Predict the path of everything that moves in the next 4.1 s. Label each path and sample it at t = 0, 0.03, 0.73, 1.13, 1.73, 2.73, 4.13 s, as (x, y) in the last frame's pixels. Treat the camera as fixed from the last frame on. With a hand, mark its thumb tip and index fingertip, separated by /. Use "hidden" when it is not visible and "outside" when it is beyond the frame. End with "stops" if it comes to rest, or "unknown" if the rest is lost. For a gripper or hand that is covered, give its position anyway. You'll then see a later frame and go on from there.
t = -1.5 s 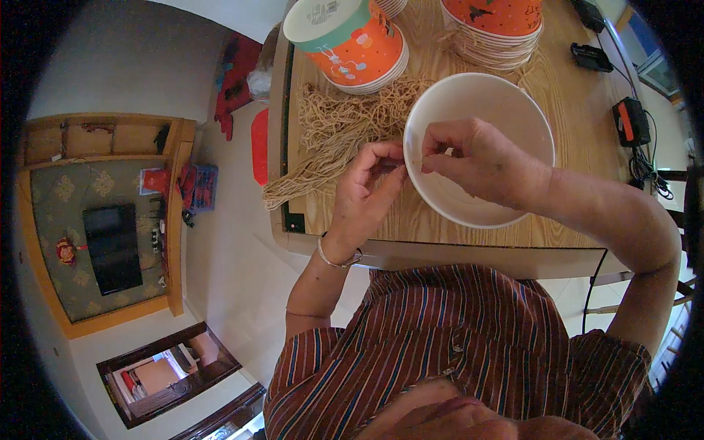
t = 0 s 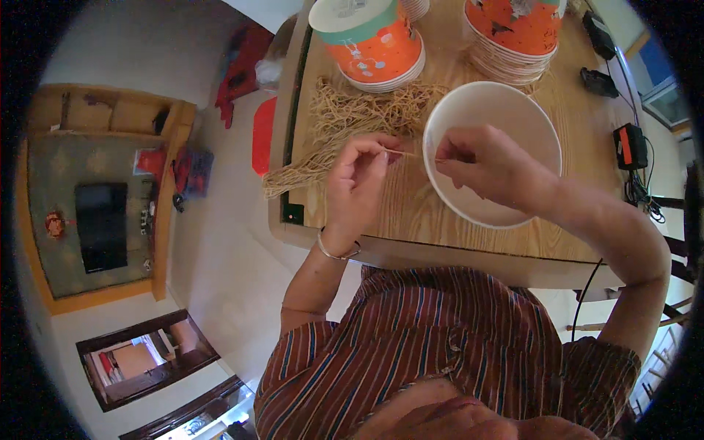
piece of tan twine: (411, 155) (411, 154) (444, 145) (447, 145) (454, 115) (444, 151) (431, 159)
left hand: (389, 158)/(388, 151) (384, 157)/(382, 150) (429, 143)/(431, 132) (448, 142)/(447, 131) (427, 122)/(430, 105) (432, 190)/(442, 181) (420, 171)/(417, 164)
right hand: (444, 166)/(450, 170) (446, 167)/(451, 171) (445, 182)/(439, 157) (449, 190)/(433, 165) (449, 173)/(460, 176) (439, 160)/(445, 177) (440, 170)/(438, 166)

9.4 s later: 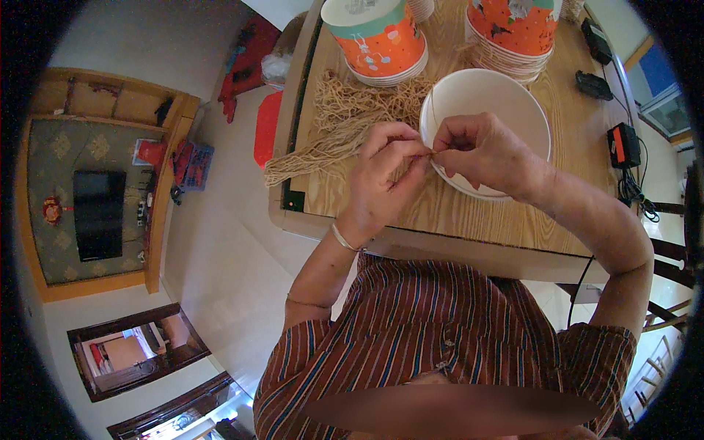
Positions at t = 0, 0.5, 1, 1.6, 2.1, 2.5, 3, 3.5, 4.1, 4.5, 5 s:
left hand: (421, 160)/(423, 147) (419, 164)/(422, 152) (419, 162)/(420, 155) (422, 161)/(422, 154) (424, 161)/(424, 156) (428, 162)/(426, 155) (433, 165)/(427, 159) (430, 167)/(429, 161) (429, 163)/(428, 157) (431, 165)/(429, 158) (434, 169)/(427, 158)

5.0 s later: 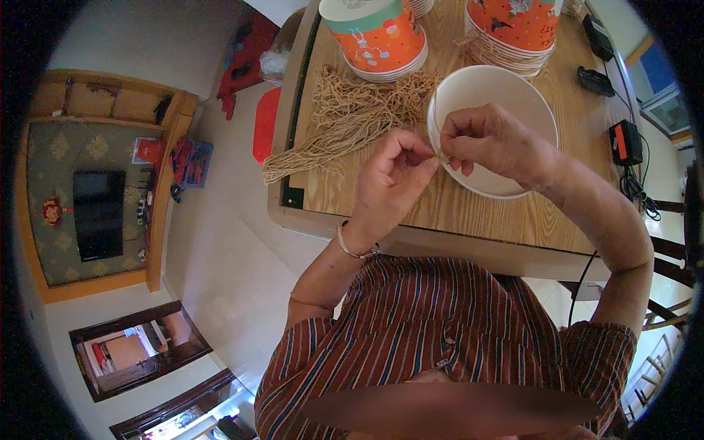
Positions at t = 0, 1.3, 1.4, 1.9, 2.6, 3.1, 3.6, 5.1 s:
right hand: (447, 151)/(449, 159) (445, 153)/(446, 159) (446, 152)/(449, 159) (445, 169)/(444, 154) (451, 159)/(451, 162) (450, 155)/(453, 161) (452, 152)/(454, 161) (448, 149)/(453, 156)

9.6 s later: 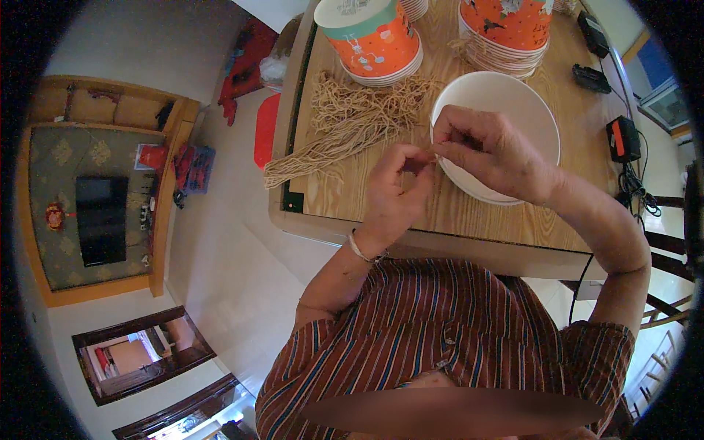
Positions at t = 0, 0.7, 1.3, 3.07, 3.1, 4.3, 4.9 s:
piece of tan twine: (435, 153) (435, 157) (435, 156) (447, 158) (447, 158) (440, 155) (489, 118)
left hand: (429, 170)/(427, 162) (429, 165)/(428, 156) (435, 165)/(431, 157) (442, 175)/(437, 168) (441, 173)/(435, 167) (445, 178)/(444, 162) (446, 183)/(444, 173)
right hand: (443, 154)/(447, 153) (434, 153)/(440, 152) (433, 153)/(435, 153) (435, 138)/(427, 126) (435, 137)/(428, 126) (444, 170)/(440, 156) (526, 76)/(516, 61)

